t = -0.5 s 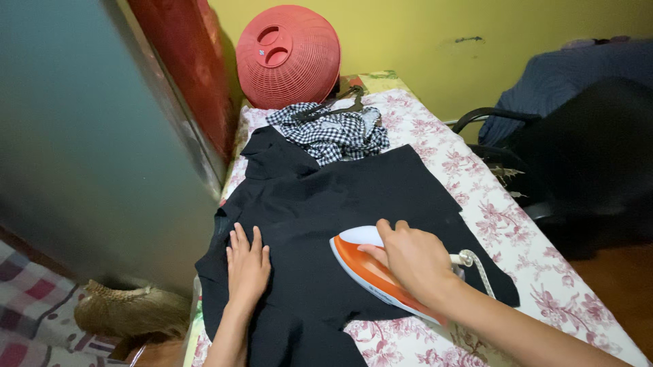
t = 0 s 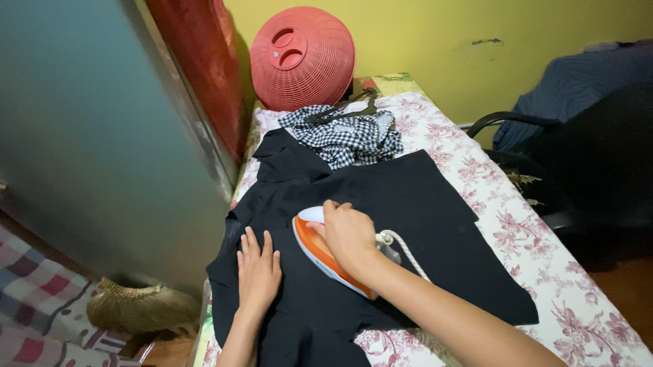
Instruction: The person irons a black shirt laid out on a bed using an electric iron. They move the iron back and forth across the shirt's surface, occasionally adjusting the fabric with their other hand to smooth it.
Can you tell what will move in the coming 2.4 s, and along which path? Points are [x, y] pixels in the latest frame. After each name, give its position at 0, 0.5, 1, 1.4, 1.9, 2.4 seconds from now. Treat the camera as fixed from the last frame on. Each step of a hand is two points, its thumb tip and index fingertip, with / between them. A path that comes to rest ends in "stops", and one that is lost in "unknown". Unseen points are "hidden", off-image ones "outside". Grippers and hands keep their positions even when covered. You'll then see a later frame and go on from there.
orange and white electric iron: [335, 251] [417, 291] [368, 253] [373, 257] [436, 281] [408, 241]
right hand: [308, 224]/[336, 210] [389, 263]/[423, 250] [341, 223]/[370, 213] [346, 228]/[375, 214] [411, 252]/[445, 245] [384, 209]/[412, 202]

